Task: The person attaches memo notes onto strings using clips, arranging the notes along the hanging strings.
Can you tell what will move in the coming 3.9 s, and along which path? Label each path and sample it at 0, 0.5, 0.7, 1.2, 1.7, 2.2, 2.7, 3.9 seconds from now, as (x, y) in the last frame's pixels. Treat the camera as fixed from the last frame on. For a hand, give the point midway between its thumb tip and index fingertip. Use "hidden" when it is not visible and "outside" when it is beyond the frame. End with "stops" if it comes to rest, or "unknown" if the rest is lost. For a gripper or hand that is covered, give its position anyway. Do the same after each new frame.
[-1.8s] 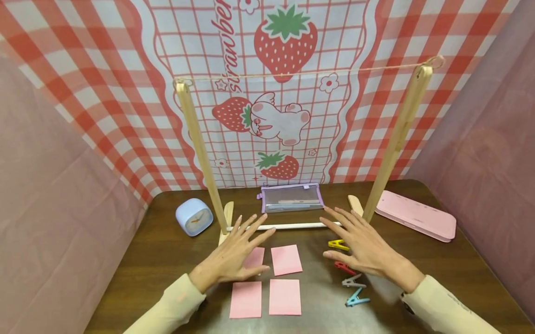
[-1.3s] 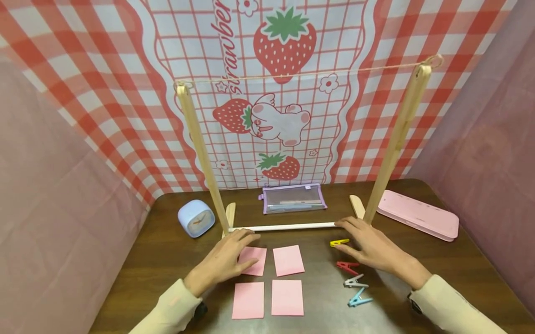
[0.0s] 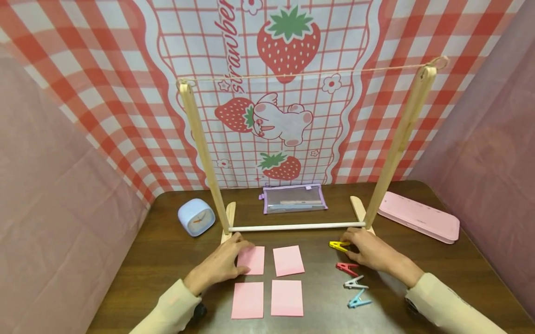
pink memo note: (252, 260) (253, 260) (255, 256) (253, 239) (252, 221) (241, 191) (242, 158) (225, 121)
yellow clothespin: (339, 245) (336, 244) (331, 243) (318, 237) (299, 212) (276, 174) (258, 126) (218, 63)
left hand: (252, 258) (252, 252) (251, 254) (250, 242) (248, 228) (239, 199) (238, 169) (225, 136)
right hand: (342, 248) (337, 246) (332, 244) (321, 237) (296, 215) (274, 177) (257, 124) (215, 48)

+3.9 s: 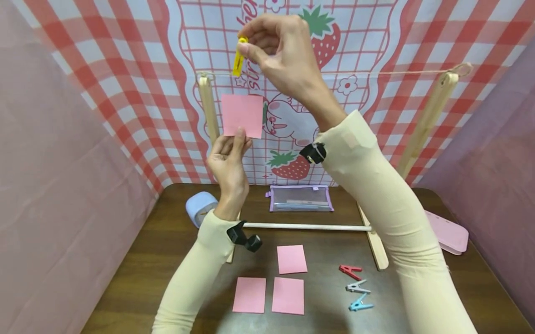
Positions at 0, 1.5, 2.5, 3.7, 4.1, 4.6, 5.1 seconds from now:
yellow clothespin: (239, 58) (238, 81) (237, 75) stops
left hand: (240, 131) (240, 131) (254, 149) (274, 208) (281, 229) (284, 246) (286, 251)
right hand: (238, 44) (231, 70) (295, 100) (343, 197) (346, 223) (347, 246) (347, 258)

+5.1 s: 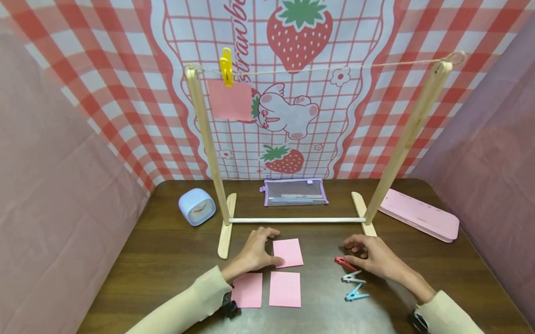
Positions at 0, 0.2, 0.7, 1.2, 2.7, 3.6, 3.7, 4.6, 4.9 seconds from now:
pink memo note: (288, 252) (288, 252) (288, 253) (288, 255) (294, 257) (291, 229) (289, 224) (284, 171) (283, 151)
red clothespin: (344, 263) (342, 262) (344, 260) (345, 262) (337, 245) (330, 222) (330, 220) (312, 169) (305, 148)
left hand: (281, 247) (282, 247) (282, 249) (283, 251) (288, 248) (284, 231) (283, 227) (275, 178) (274, 161)
right hand: (343, 252) (343, 253) (344, 257) (345, 262) (337, 244) (333, 221) (329, 218) (310, 173) (305, 150)

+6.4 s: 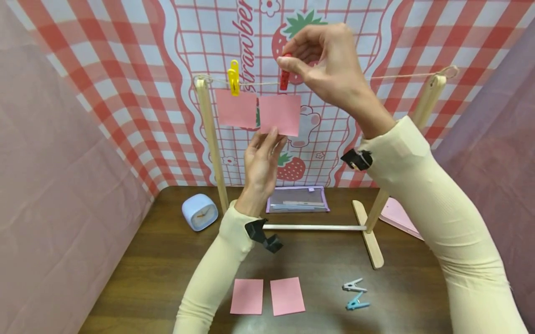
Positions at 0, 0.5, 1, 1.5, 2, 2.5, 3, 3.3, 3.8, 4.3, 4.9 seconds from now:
left hand: (274, 130) (276, 128) (277, 130) (276, 132) (273, 139) (274, 157) (283, 190) (285, 210) (287, 241) (285, 277) (284, 289)
right hand: (281, 60) (276, 72) (276, 76) (299, 70) (327, 105) (344, 147) (354, 181) (357, 201) (352, 239) (349, 270) (349, 279)

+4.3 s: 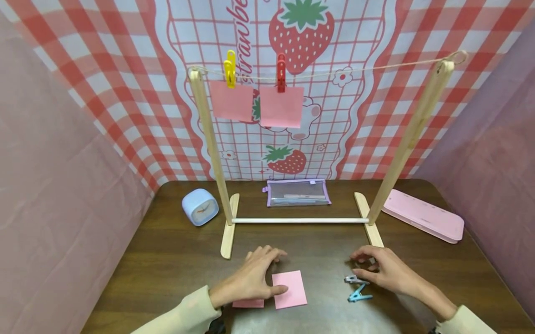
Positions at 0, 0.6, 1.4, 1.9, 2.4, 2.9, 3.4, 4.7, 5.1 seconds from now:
pink memo note: (289, 289) (289, 290) (290, 296) (291, 297) (293, 291) (293, 277) (286, 252) (297, 202) (303, 178)
gray clothespin: (354, 279) (354, 277) (353, 273) (351, 273) (348, 263) (346, 259) (341, 251) (328, 199) (330, 170)
left hand: (287, 272) (285, 284) (286, 292) (287, 291) (288, 280) (284, 275) (281, 254) (289, 208) (297, 188)
right hand: (351, 264) (351, 273) (353, 273) (353, 273) (349, 262) (346, 257) (343, 251) (331, 200) (329, 170)

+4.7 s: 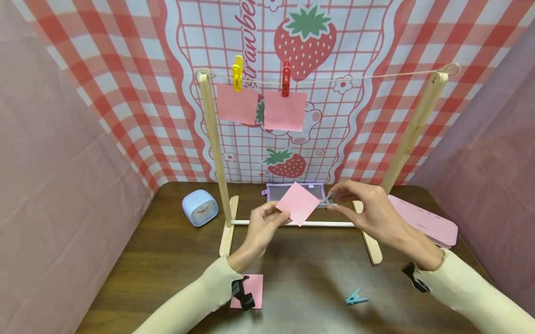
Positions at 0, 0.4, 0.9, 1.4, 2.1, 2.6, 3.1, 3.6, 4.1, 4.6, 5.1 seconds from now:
pink memo note: (298, 203) (304, 180) (318, 150) (329, 127) (331, 113) stops
gray clothespin: (329, 200) (331, 172) (333, 132) (339, 92) (338, 73) (336, 81) stops
left hand: (289, 210) (297, 189) (312, 160) (321, 141) (323, 133) (322, 132) (324, 133) (321, 136) (310, 142) (299, 162) (289, 192)
right hand: (330, 202) (329, 172) (333, 127) (339, 80) (337, 55) (332, 69) (331, 72) (343, 68) (361, 99) (363, 145) (357, 184)

